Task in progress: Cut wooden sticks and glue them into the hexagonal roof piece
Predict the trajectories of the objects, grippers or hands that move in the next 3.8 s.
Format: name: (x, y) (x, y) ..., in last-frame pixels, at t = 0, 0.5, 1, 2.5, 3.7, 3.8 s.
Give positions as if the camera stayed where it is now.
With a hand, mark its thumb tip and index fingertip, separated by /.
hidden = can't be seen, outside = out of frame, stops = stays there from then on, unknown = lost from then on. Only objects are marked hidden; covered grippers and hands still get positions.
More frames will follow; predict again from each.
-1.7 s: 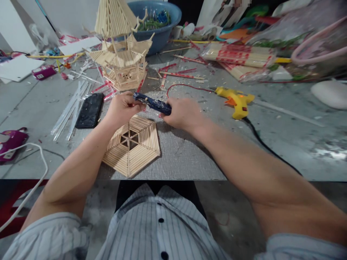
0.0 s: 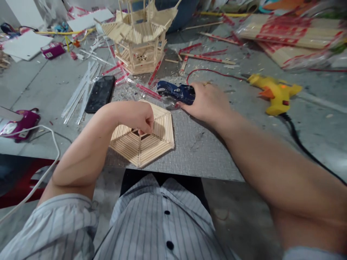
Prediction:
left hand: (146, 133)/(143, 135) (148, 137)/(145, 134) (144, 136)/(138, 138) (162, 96)/(162, 94) (166, 90)/(157, 97) (167, 90)/(157, 98)
right hand: (177, 104)/(187, 90) (177, 105)/(186, 89) (177, 105)/(185, 90) (181, 100)/(181, 79) (179, 103)/(179, 85) (179, 103)/(179, 85)

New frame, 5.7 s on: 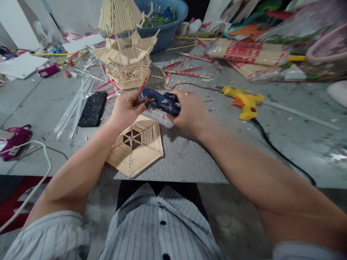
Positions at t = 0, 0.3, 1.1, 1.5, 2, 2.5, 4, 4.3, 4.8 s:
blue cutting pliers: (165, 103) (164, 102) (164, 103) (167, 101) (165, 103) (165, 103) (169, 106) stops
short wooden stick piece: (146, 103) (145, 102) (147, 101) (149, 100) (147, 103) hidden hidden hidden (140, 137)
left hand: (152, 105)/(144, 107) (152, 104)/(146, 106) (154, 104)/(144, 108) (152, 103)/(145, 109) (155, 104)/(145, 112) (155, 105)/(144, 112) (139, 146)/(133, 150) (141, 146)/(137, 149) (136, 144)/(138, 149)
right hand: (167, 114)/(167, 95) (167, 114)/(168, 97) (167, 114)/(169, 106) (167, 113)/(168, 96) (168, 114)/(167, 97) (166, 114)/(168, 101) (164, 118)/(174, 103) (162, 119)/(175, 104) (164, 117)/(176, 102)

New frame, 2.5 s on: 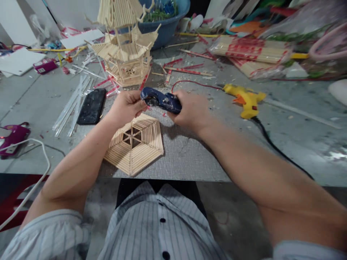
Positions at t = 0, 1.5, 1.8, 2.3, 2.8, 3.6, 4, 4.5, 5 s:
blue cutting pliers: (165, 101) (169, 104) (170, 104) (171, 105) (172, 94) stops
yellow hot glue gun: (246, 99) (246, 99) (246, 99) (246, 99) (246, 99) (246, 99) (246, 99) (247, 96) (261, 53)
short wooden stick piece: hidden hidden hidden (140, 135) (146, 124) (147, 125) (147, 124) (145, 119) (143, 112)
left hand: (155, 103)/(144, 110) (139, 144)/(133, 148) (141, 145)/(136, 148) (136, 143)/(137, 147) (144, 130)/(142, 134) (143, 130)/(145, 134) (143, 129)/(143, 134) (142, 119)/(140, 125) (141, 107)/(137, 109)
right hand: (166, 112)/(168, 99) (164, 117)/(174, 101) (162, 118)/(175, 102) (164, 115)/(176, 100) (164, 112)/(161, 109) (156, 147)/(152, 131) (154, 142)/(153, 130) (239, 99)/(256, 107) (242, 72)/(252, 74)

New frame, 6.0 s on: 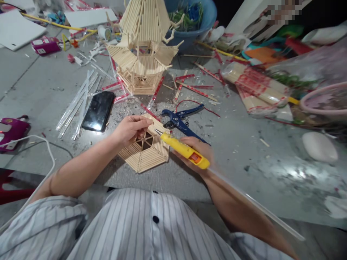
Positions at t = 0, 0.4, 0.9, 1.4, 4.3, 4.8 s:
yellow hot glue gun: (185, 151) (183, 152) (183, 152) (183, 152) (197, 138) (197, 138)
short wooden stick piece: (152, 123) (153, 125) (153, 125) (153, 125) (157, 132) (157, 132)
left hand: (152, 122)/(149, 126) (152, 122)/(149, 126) (153, 122)/(148, 127) (154, 122)/(148, 128) (155, 133)/(155, 136) (155, 132)/(155, 137)
right hand: (173, 150)/(177, 145) (177, 149)/(177, 146) (177, 149)/(175, 148) (177, 150)/(177, 149) (183, 146)/(184, 144) (181, 147)/(183, 144)

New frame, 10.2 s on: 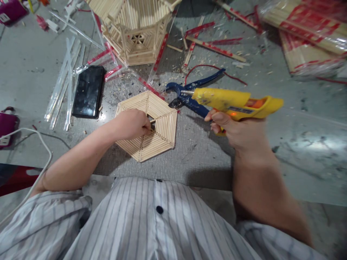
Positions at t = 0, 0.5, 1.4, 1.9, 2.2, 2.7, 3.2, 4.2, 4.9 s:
yellow hot glue gun: (238, 104) (240, 103) (279, 82) (280, 91) (285, 93) (269, 102) (277, 106) stops
hexagonal wooden stick panel: (145, 126) (145, 126) (145, 126) (145, 126) (145, 126) (145, 126) (143, 126) (149, 134) (149, 134)
left hand: (148, 131)/(148, 133) (146, 127)/(145, 132) (129, 98)/(127, 99) (129, 98)/(128, 99) (129, 98)/(127, 99) (128, 98)/(127, 98) (130, 102)/(128, 100) (136, 106)/(139, 100) (127, 107)/(130, 108)

